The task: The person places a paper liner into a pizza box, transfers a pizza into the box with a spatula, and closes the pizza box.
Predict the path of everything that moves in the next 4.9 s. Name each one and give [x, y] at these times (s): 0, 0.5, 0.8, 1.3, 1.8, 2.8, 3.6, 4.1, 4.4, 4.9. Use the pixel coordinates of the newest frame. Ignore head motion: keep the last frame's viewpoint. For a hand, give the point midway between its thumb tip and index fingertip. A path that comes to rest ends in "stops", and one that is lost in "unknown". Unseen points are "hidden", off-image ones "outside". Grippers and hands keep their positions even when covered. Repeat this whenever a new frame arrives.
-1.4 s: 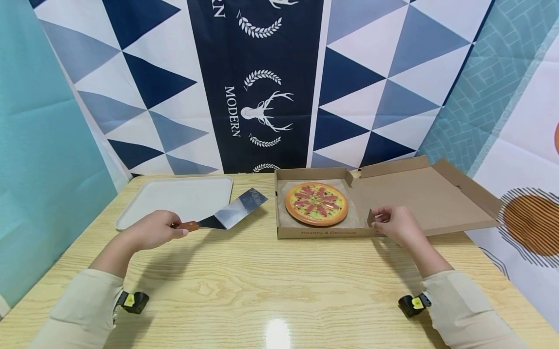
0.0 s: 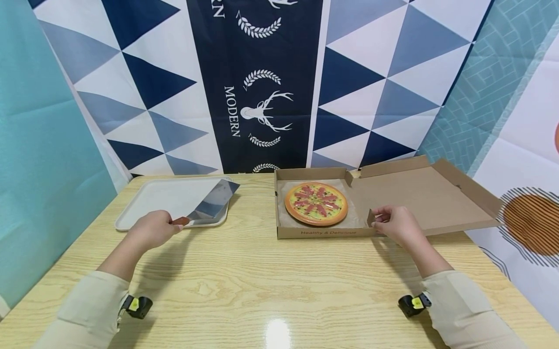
metal spatula with wooden handle: [206, 208] [203, 209] [203, 208] [202, 208] [199, 207] [200, 208] [196, 203] stops
left hand: [186, 230] [185, 231] [185, 230] [185, 229] [188, 227] [190, 227] [220, 209] [265, 214] [274, 208] [283, 204]
right hand: [382, 221] [382, 221] [383, 221] [382, 221] [382, 221] [383, 221] [382, 221] [383, 220] [393, 217] [427, 214]

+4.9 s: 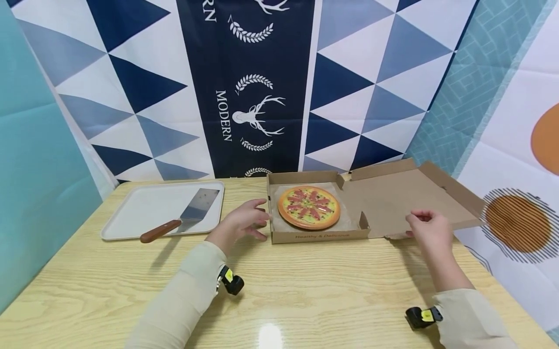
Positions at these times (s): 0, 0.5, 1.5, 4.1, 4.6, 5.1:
left hand: [277, 208] [281, 210] [281, 209] [281, 216] stops
right hand: [417, 215] [447, 224] [465, 222] [434, 204] [428, 200] [427, 199]

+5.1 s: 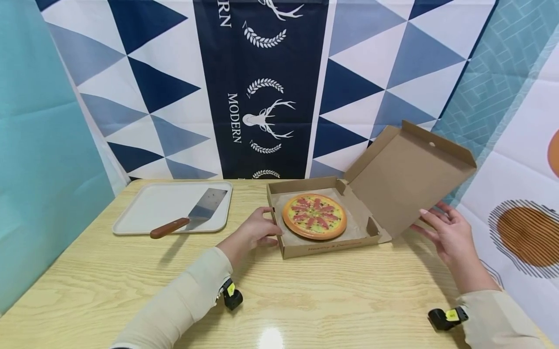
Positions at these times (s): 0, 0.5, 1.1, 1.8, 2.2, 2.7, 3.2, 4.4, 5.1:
cardboard pizza box: [357, 202] [357, 202] [357, 201] [355, 202] [355, 202] [353, 201] [350, 202] [342, 201] [338, 201]
left hand: [286, 219] [278, 193] [281, 189] [280, 193] [277, 192] [275, 197] [271, 201] [265, 211] [263, 217]
right hand: [436, 207] [435, 207] [435, 206] [435, 205] [433, 204] [439, 204] [430, 203] [420, 196] [412, 192]

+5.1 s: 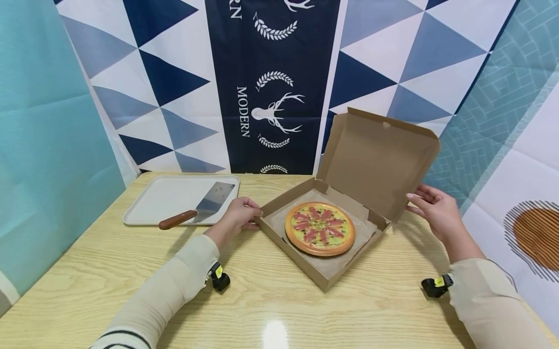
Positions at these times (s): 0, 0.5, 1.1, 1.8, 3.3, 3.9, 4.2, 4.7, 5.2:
cardboard pizza box: [346, 198] [343, 197] [340, 196] [336, 195] [328, 194] [323, 194] [320, 193] [316, 193] [312, 193]
right hand: [424, 190] [419, 188] [413, 184] [405, 181] [397, 174] [388, 169] [384, 165] [376, 164] [370, 167]

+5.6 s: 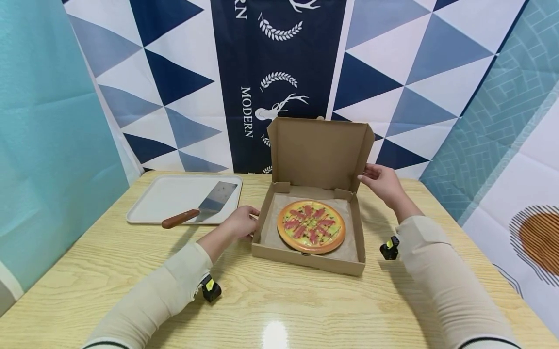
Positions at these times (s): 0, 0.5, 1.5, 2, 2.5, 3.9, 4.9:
left hand: [268, 222] [269, 224] [271, 191] [278, 155] [279, 148] [275, 139] [277, 158]
right hand: [369, 170] [364, 171] [365, 169] [366, 164] [369, 163] [371, 152] [369, 173]

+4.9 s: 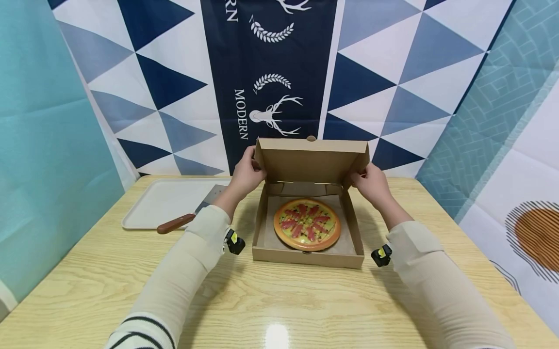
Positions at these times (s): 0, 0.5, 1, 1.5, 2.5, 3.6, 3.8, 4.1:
cardboard pizza box: [307, 196] [308, 196] [308, 197] [308, 200] [308, 205] stops
left hand: [272, 160] [272, 166] [264, 154] [270, 162] [272, 178] [273, 199] [274, 202] [274, 205]
right hand: [364, 172] [366, 172] [377, 162] [374, 166] [367, 181] [365, 200] [365, 203] [364, 207]

